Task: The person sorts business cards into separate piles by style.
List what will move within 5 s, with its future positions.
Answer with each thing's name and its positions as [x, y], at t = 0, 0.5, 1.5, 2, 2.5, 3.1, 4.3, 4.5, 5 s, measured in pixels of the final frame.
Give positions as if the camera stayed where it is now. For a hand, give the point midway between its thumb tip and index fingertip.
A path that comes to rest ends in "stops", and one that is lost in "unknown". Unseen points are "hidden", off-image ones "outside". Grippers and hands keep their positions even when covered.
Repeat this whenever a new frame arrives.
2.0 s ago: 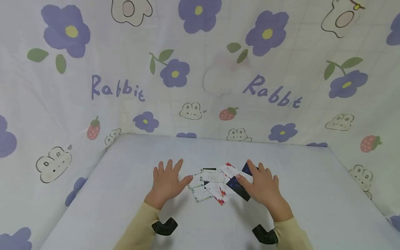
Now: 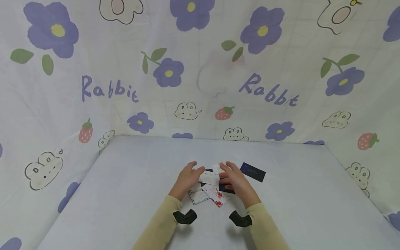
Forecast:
white card with green leaf border: [209, 178] [209, 179] [211, 180] [212, 180] [209, 178] [209, 174] [199, 194] [191, 201] [181, 207]
left hand: [203, 161] [203, 160] [202, 160] [202, 161] [199, 159] [197, 157] [187, 174] [181, 179] [172, 184]
right hand: [225, 160] [230, 158] [230, 159] [233, 158] [232, 160] [232, 156] [220, 170] [213, 176] [203, 183]

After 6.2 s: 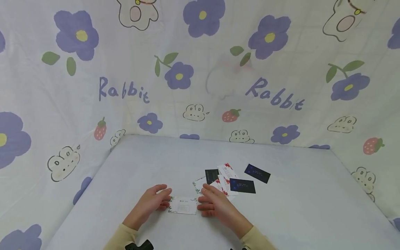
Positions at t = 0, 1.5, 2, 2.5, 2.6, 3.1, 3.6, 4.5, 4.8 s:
black business card: [212, 176] [212, 176] [212, 176] [212, 176] [212, 176] [212, 176] [208, 173] [215, 169] [217, 169]
left hand: [175, 182] [188, 155] [187, 155] [189, 156] [191, 158] [203, 167] [200, 168] [198, 166] [193, 163]
right hand: [206, 182] [259, 155] [259, 155] [257, 155] [256, 155] [224, 159] [212, 163] [220, 161] [221, 161]

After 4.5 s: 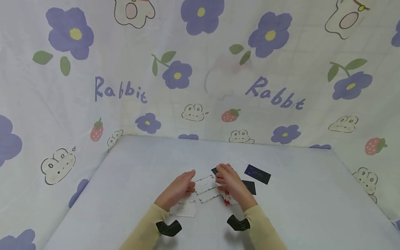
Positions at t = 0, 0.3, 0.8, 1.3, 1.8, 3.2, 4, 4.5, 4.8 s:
white card with green leaf border: [205, 184] [201, 183] [199, 183] [198, 180] [202, 178] [203, 186] [181, 204] stops
left hand: [197, 167] [192, 164] [189, 164] [187, 162] [188, 161] [190, 165] [171, 181] [172, 183] [172, 183]
right hand: [219, 162] [220, 162] [220, 163] [220, 162] [225, 161] [225, 169] [202, 185] stops

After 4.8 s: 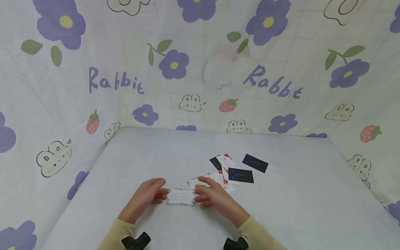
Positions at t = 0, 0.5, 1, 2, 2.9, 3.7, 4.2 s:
white card with green leaf border: [195, 183] [195, 183] [195, 183] [195, 183] [195, 183] [204, 185] [209, 185]
left hand: [171, 175] [172, 170] [187, 150] [184, 149] [187, 153] [194, 166] [196, 166]
right hand: [201, 177] [209, 169] [243, 152] [250, 149] [241, 152] [215, 164] [220, 163]

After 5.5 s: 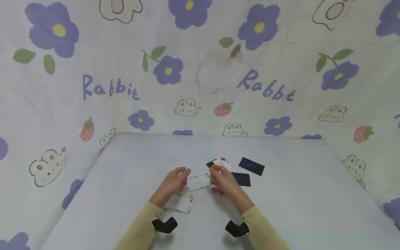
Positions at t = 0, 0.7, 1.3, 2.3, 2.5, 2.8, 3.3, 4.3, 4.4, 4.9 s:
white card with green leaf border: [199, 183] [198, 181] [199, 173] [195, 174] [190, 177] [179, 189] [175, 204] stops
left hand: [192, 165] [187, 163] [184, 157] [181, 157] [177, 160] [167, 170] [164, 180] stops
right hand: [213, 164] [218, 163] [223, 156] [219, 158] [215, 160] [203, 170] [197, 183] [199, 177] stops

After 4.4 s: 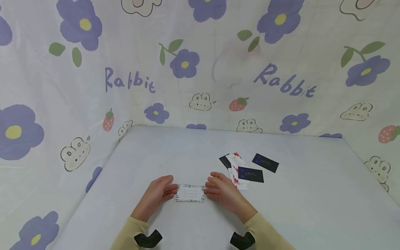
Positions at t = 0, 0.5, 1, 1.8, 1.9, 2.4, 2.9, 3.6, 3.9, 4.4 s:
white card with green leaf border: [190, 194] [191, 194] [191, 194] [200, 192] stops
left hand: [178, 173] [178, 172] [178, 172] [187, 156] [191, 153] [204, 147] [202, 147] [210, 147] [228, 146] [238, 147]
right hand: [212, 171] [213, 172] [212, 172] [257, 153] [267, 151] [282, 151] [276, 152] [254, 158] [243, 160] [254, 159]

